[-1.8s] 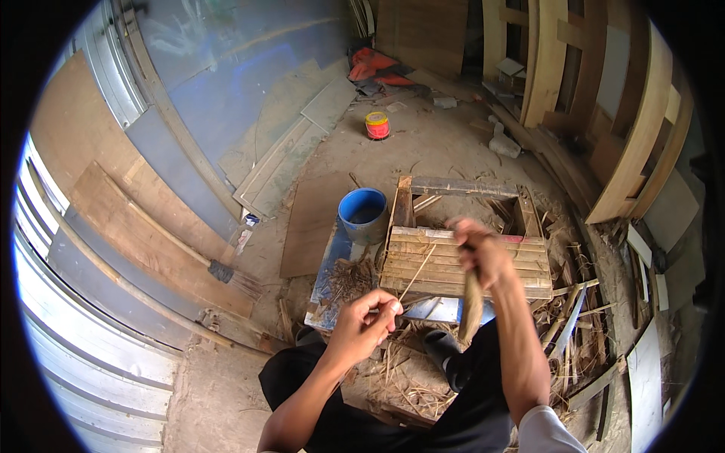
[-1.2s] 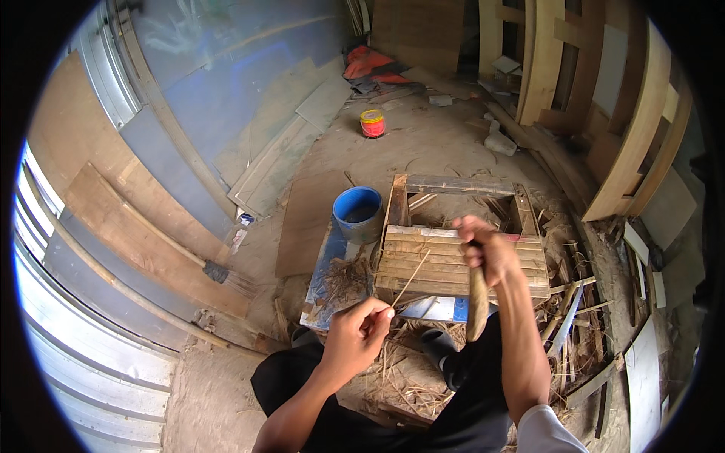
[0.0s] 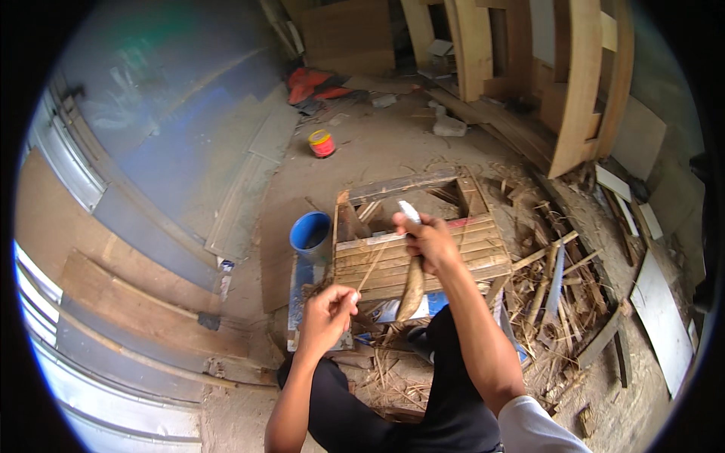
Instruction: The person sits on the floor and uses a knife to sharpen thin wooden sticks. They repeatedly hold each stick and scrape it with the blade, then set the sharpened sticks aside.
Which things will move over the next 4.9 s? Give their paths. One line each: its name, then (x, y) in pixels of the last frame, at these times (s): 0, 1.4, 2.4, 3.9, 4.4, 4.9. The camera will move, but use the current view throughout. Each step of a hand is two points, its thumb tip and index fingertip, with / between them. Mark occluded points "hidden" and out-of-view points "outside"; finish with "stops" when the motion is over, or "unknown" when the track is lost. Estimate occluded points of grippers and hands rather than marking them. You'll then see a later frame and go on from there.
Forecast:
knife with wooden handle: (415, 270) (407, 298) (461, 310) (449, 306) (512, 262) (405, 339)
thin wooden stick: hidden (356, 201) (463, 212) (402, 283) (352, 279) (393, 246)
left hand: (354, 297)/(358, 299) (353, 272)/(355, 269) (422, 282)/(421, 281) (353, 339)/(356, 338) (332, 330)/(334, 329) (368, 328)/(363, 324)
right hand: (395, 216)/(401, 228) (378, 245)/(372, 245) (428, 268)/(427, 281) (422, 253)/(419, 259) (507, 197)/(498, 202) (373, 298)/(370, 308)

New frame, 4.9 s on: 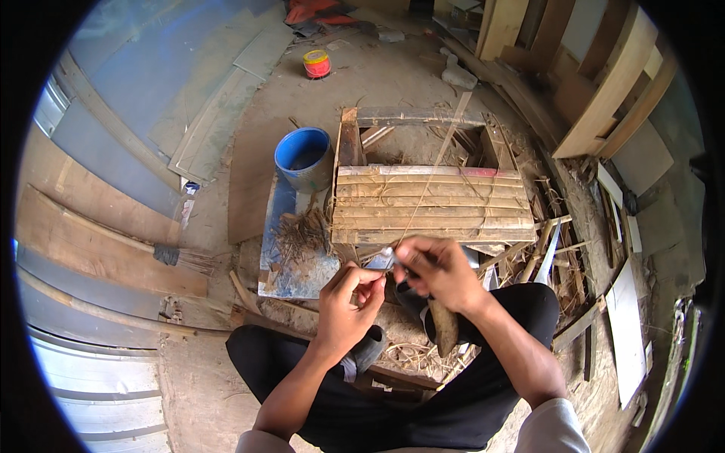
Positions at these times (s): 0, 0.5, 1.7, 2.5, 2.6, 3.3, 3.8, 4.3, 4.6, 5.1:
knife with wooden handle: (436, 304) (446, 308) (438, 304) (514, 255) (524, 249) (440, 296) (464, 282) (475, 258) (446, 294) (454, 290)
thin wooden stick: (429, 181) (444, 192) (434, 194) (443, 229) (446, 233) (291, 227) (423, 336) (419, 240) (411, 222) (417, 226)
left hand: (381, 282)/(376, 276) (376, 280)/(377, 276) (372, 276)/(371, 273) (377, 287)/(376, 283) (374, 286)/(373, 282) (368, 251)/(365, 244) (395, 286)/(406, 282) (401, 286)/(407, 291) (386, 270)/(392, 275) (389, 273)/(397, 281)
right hand: (401, 245)/(392, 257) (411, 238)/(405, 256) (402, 242)/(390, 251) (511, 179)/(499, 188) (532, 175)/(523, 184) (394, 262)/(401, 250) (428, 233)/(425, 246) (462, 196)/(459, 205) (420, 232)/(414, 232) (422, 229)/(413, 241)

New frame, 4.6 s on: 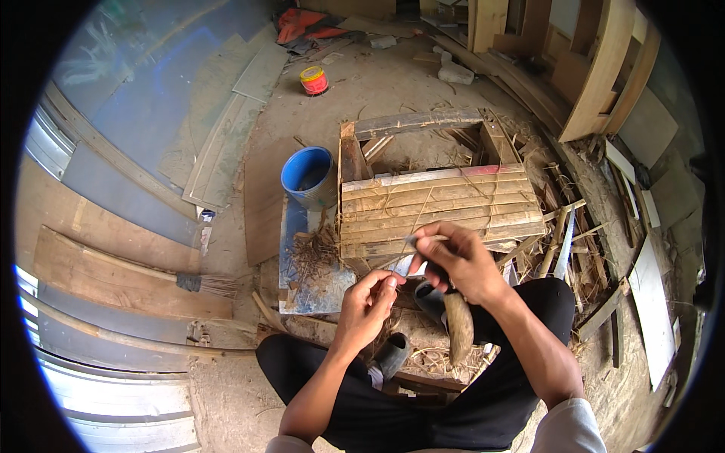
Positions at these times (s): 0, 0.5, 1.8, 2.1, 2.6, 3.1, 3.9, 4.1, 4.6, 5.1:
knife with wooden handle: (453, 299) (461, 294) (464, 292) (471, 286) (467, 295) (469, 290) (496, 273) (453, 305) (480, 279) (492, 268)
thin wooden stick: (415, 231) (420, 235) (421, 231) (425, 233) (420, 236) (422, 237) (415, 237) (420, 236) (427, 246) (425, 246)
left hand: (394, 281)/(401, 284) (396, 284)/(405, 290) (396, 284)/(404, 291) (398, 287)/(407, 293) (397, 287)/(406, 295) (398, 290)/(406, 298) (389, 290)/(392, 288) (389, 289)/(391, 283) (393, 296)/(398, 292) (397, 295)/(401, 295)
right hand: (421, 241)/(417, 240) (423, 237)/(416, 249) (425, 235)/(413, 239) (438, 223)/(429, 230) (435, 241)/(426, 248) (428, 241)/(426, 253) (479, 201)/(466, 205) (415, 247)/(406, 261) (449, 215)/(438, 229) (471, 198)/(463, 213)

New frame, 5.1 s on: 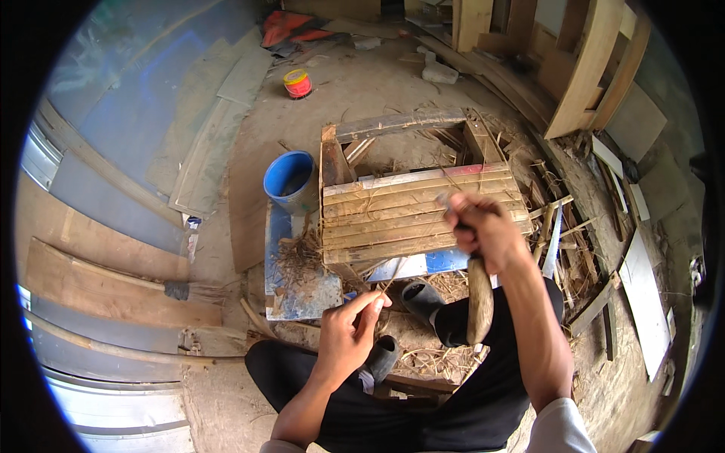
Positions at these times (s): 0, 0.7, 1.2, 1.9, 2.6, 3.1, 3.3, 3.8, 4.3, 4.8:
knife with wooden handle: (477, 270) (458, 288) (463, 277) (467, 281) (472, 278) (463, 281) (444, 309) (481, 276) (444, 307) (478, 277)
left hand: (380, 300)/(385, 300) (380, 298)/(387, 304) (377, 299)/(380, 295) (372, 290)/(375, 284) (379, 305)/(385, 304) (380, 299)/(388, 304) (382, 297)/(391, 305) (392, 300)/(400, 308) (376, 289)/(386, 299) (387, 299)/(395, 303)
right hand: (453, 200)/(445, 215) (419, 230)/(413, 245) (426, 216)/(418, 230) (447, 215)/(432, 216) (450, 206)/(442, 217) (422, 220)/(412, 232) (403, 256)/(398, 270) (451, 210)/(441, 220) (407, 251)/(394, 255) (445, 210)/(437, 220)

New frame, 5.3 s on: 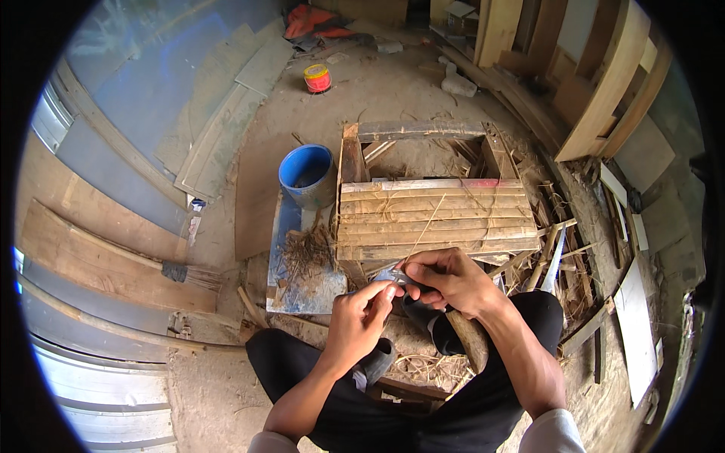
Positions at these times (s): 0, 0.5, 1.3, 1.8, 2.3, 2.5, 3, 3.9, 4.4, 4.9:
knife with wooden handle: (455, 315) (453, 306) (488, 265) (458, 285) (485, 269) (503, 261) (524, 251) (545, 236) (552, 226) (582, 177)
thin wooden stick: hidden hidden hidden hidden hidden hidden (536, 151) (538, 103) (474, 41) (433, 262)
thin wooden stick: (421, 238) (422, 230) (437, 244) (377, 169) (472, 177) (487, 156) (490, 192) (462, 109) (409, 114) (536, 150)
left hand: (392, 292)/(396, 292) (393, 289)/(398, 290) (392, 296)/(398, 298) (384, 202)/(390, 196) (478, 151)/(479, 150) (490, 161)/(491, 159) (478, 204)/(476, 202) (467, 126)/(468, 127) (428, 154)/(430, 159) (507, 188)/(519, 213)
right hand: (411, 265)/(399, 273) (417, 253)/(406, 260) (479, 201)/(468, 210) (423, 224)/(422, 228) (471, 204)/(468, 203) (495, 199)/(488, 205) (525, 193)/(519, 203) (541, 178)/(531, 183) (536, 158)/(526, 168) (544, 191)/(537, 170)

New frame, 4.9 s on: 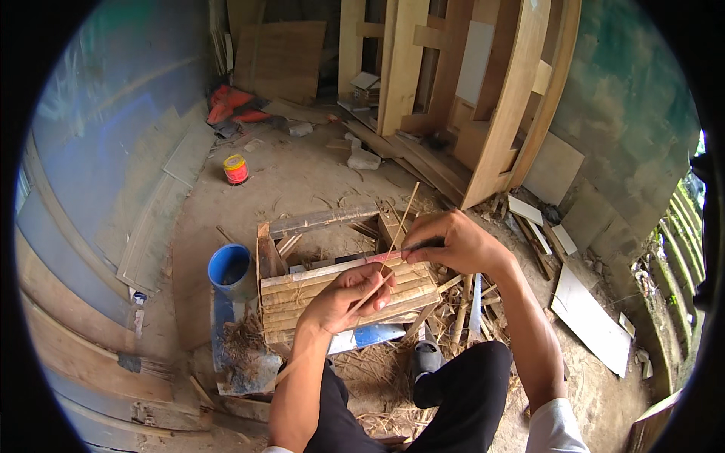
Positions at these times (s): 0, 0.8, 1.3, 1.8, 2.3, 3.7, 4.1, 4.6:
knife with wooden handle: (444, 240) (439, 315) (440, 318) (435, 322) (444, 318) (410, 312) (430, 301) (469, 293)
thin wooden stick: (328, 335) (379, 254) (405, 247) (418, 230) (401, 244) (341, 229) (389, 242) hidden
thin wooden stick: (398, 232) (425, 247) (429, 243) (429, 243) (432, 244) (364, 226) (411, 243) (476, 240)
left hand: (374, 270)/(392, 284) (405, 293)/(403, 290) (397, 294)/(396, 294) (401, 295)/(401, 299) (400, 292)/(402, 298) (356, 260)/(361, 266) (385, 284)/(384, 291) (361, 284)/(366, 277)
right hand: (410, 262)/(403, 246) (429, 269)/(408, 259) (424, 273)/(407, 270) (422, 276)/(409, 276) (428, 270)/(413, 276) (397, 270)/(395, 270) (426, 246)/(410, 241) (476, 245)/(468, 246)

